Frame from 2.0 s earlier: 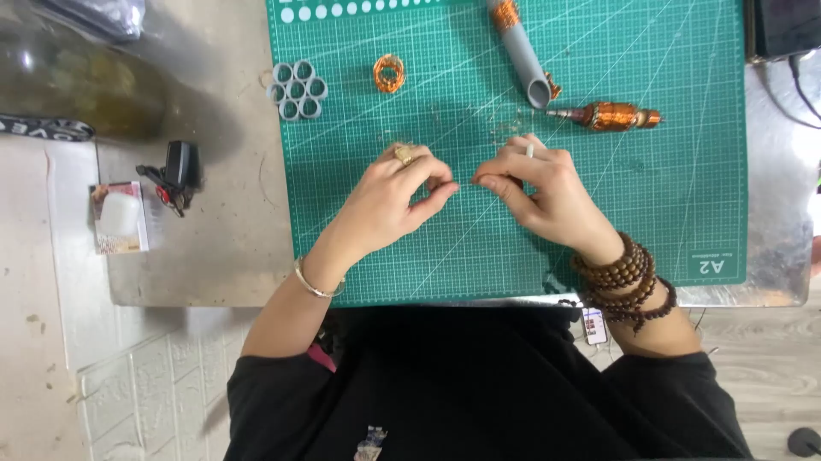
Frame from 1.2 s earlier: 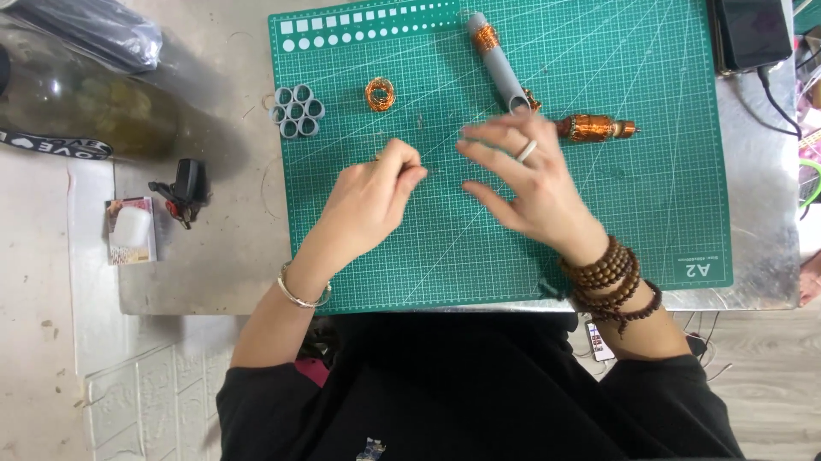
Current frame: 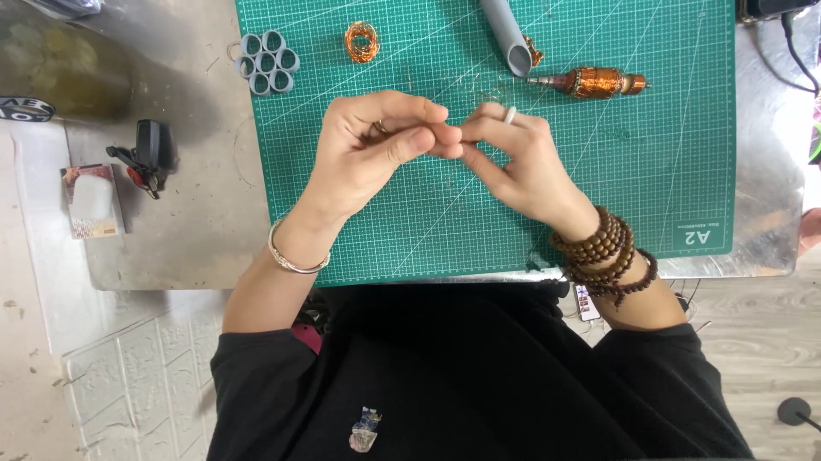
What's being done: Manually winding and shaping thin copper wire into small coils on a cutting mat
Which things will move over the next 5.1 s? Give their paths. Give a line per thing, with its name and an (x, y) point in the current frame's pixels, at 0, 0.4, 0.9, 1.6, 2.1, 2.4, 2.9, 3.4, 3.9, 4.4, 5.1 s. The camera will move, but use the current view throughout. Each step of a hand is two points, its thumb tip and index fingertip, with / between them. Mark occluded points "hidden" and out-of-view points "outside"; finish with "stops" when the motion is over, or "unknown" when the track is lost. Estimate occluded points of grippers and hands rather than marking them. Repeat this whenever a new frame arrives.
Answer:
thin copper wire strand: (457, 136) (450, 150) (433, 139) (430, 146) (411, 141) (409, 138) (405, 132) (391, 99) (394, 103) (372, 123) (411, 108)
left hand: (431, 138)/(449, 117) (425, 137)/(438, 120) (400, 123)/(412, 111) (399, 125)/(409, 121) (416, 143)/(422, 140) (409, 134)/(414, 131) (406, 110)/(411, 109) (385, 109)/(390, 103) (377, 130)/(387, 129) (352, 96)/(359, 74) (401, 108)/(414, 92)
right hand: (457, 143)/(448, 143) (544, 190)/(533, 157) (484, 353)/(461, 336) (300, 342)/(280, 319) (385, 138)/(390, 130) (385, 193)/(403, 189) (400, 185)/(400, 191) (409, 108)/(387, 97) (419, 93)/(404, 94) (398, 132)/(382, 135) (422, 114)/(423, 123)

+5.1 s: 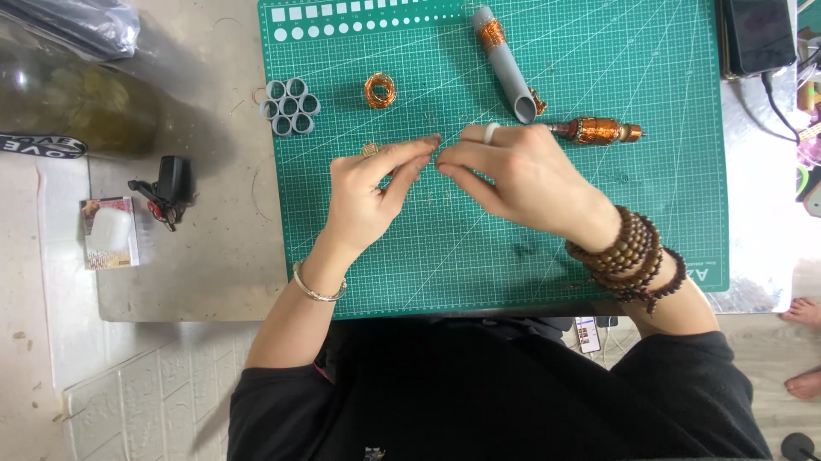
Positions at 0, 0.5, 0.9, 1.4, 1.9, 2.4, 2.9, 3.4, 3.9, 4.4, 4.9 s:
thin copper wire strand: (434, 156) (443, 163) (434, 162) (435, 156) (434, 152) (435, 163) (422, 170) (440, 156) (444, 149) (452, 145) (441, 147)
left hand: (423, 155)/(437, 143) (429, 171)/(444, 166) (425, 192)/(439, 186) (432, 187)/(445, 179) (431, 193)/(443, 187) (409, 182)/(415, 174) (413, 162)/(420, 149) (428, 160)/(437, 151) (426, 160)/(428, 152) (412, 166)/(432, 153) (418, 155)/(417, 145)
right hand: (445, 163)/(444, 170) (451, 155)/(460, 167) (451, 149)/(455, 157) (455, 146)/(450, 154) (456, 140)/(450, 148) (433, 166)/(433, 166) (424, 191)/(422, 191) (460, 163)/(465, 167) (464, 152)/(466, 145) (478, 143)/(472, 135) (469, 141)/(467, 145)

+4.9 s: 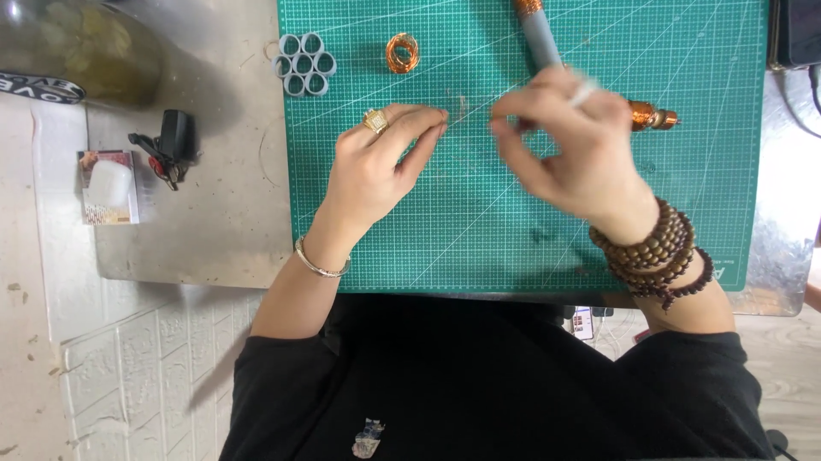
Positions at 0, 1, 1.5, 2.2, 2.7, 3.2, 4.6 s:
thin copper wire strand: (467, 118) (474, 160) (487, 131) (475, 114) (473, 114) (467, 113) (468, 142)
left hand: (440, 126)/(441, 114) (444, 152)/(456, 149) (451, 164)/(456, 162) (440, 132)/(456, 117) (428, 125)/(437, 105) (426, 125)/(431, 111) (440, 138)/(449, 124)
right hand: (499, 113)/(497, 118) (485, 105)/(486, 117) (503, 69)/(504, 88) (443, 155)/(454, 167) (447, 160)/(444, 142) (452, 152)/(450, 147) (496, 122)/(492, 129)

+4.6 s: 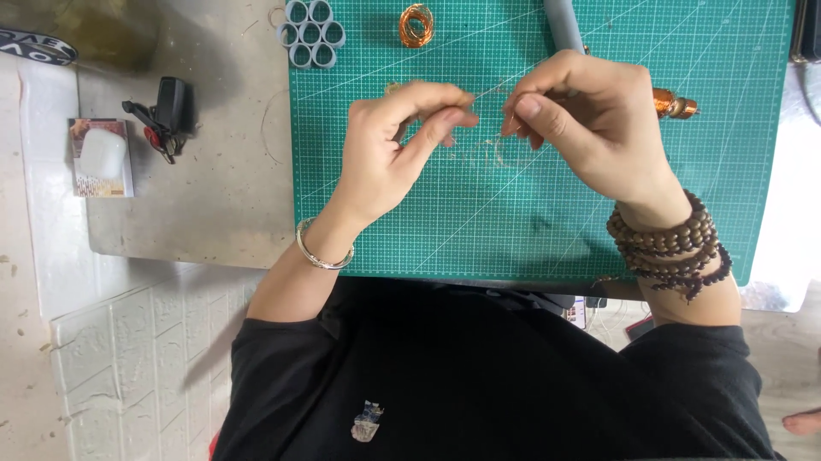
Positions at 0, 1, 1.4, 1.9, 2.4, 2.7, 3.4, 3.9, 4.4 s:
thin copper wire strand: (488, 122) (498, 123) (494, 138) (500, 134) (495, 121) (488, 117) (491, 109) (506, 117) (476, 81)
left hand: (459, 115)/(468, 101) (460, 118)/(471, 129) (458, 112)/(471, 124) (464, 128)/(473, 137) (448, 117)/(458, 120) (436, 114)/(445, 111) (454, 118)/(457, 105) (470, 131)/(476, 128) (466, 139)/(482, 131)
right hand: (519, 101)/(514, 108) (542, 122)/(541, 126) (567, 128)/(564, 141) (547, 157)/(558, 170) (578, 93)/(555, 103) (588, 114)/(534, 72) (523, 117)/(524, 20) (535, 190)/(549, 199) (528, 192)/(588, 193)

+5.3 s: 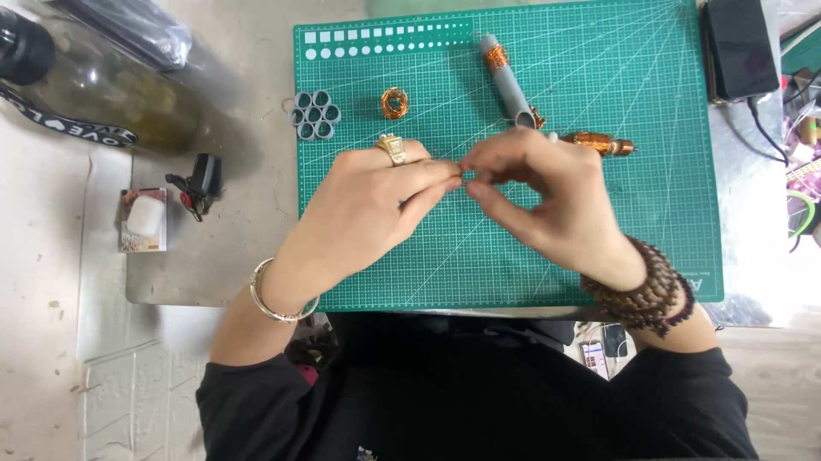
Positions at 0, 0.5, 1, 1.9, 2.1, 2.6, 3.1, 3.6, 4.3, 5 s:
thin copper wire strand: (464, 172) (472, 187) (467, 179) (463, 151) (457, 151) (450, 139) (402, 131) (463, 135) (413, 177) (443, 167)
left hand: (454, 183)/(456, 176) (457, 181)/(428, 208) (452, 176)/(436, 189) (404, 180)/(400, 193) (382, 184)/(381, 197) (321, 196)/(328, 203) (336, 203)/(336, 216) (358, 201)/(356, 208) (386, 189)/(395, 188) (386, 196)/(396, 203)
right hand: (468, 189)/(469, 166) (483, 184)/(490, 184) (490, 151)/(505, 154) (553, 117)/(565, 120) (561, 108)/(567, 96) (602, 74)/(607, 80) (553, 98)/(549, 105) (641, 100)/(660, 71) (420, 187)/(427, 182) (423, 196)/(421, 198)

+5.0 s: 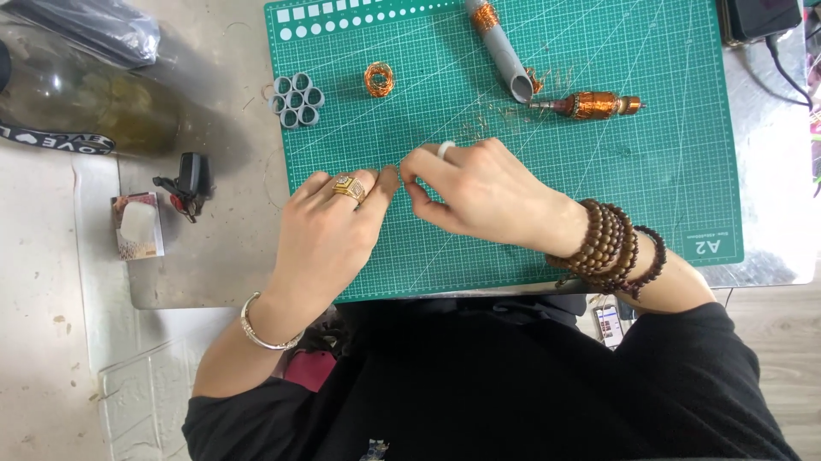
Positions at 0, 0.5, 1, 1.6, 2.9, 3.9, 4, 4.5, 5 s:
thin copper wire strand: (430, 147) (430, 155) (450, 140) (462, 128) (354, 121) (348, 135) (371, 151) (448, 148) (432, 133)
left hand: (372, 184)/(384, 190) (377, 187)/(389, 187) (387, 191)/(396, 192) (387, 186)/(385, 184) (182, 187)/(192, 198) (215, 200)/(242, 196) (288, 188)/(293, 191) (405, 191)/(414, 175) (395, 187)/(411, 184)
right hand: (412, 180)/(410, 183) (414, 190)/(413, 191) (414, 181)/(416, 182) (434, 158)/(434, 157) (542, 52)/(552, 47) (516, 55)/outside (483, 89)/(462, 29) (430, 195)/(421, 168) (479, 65)/(478, 76)

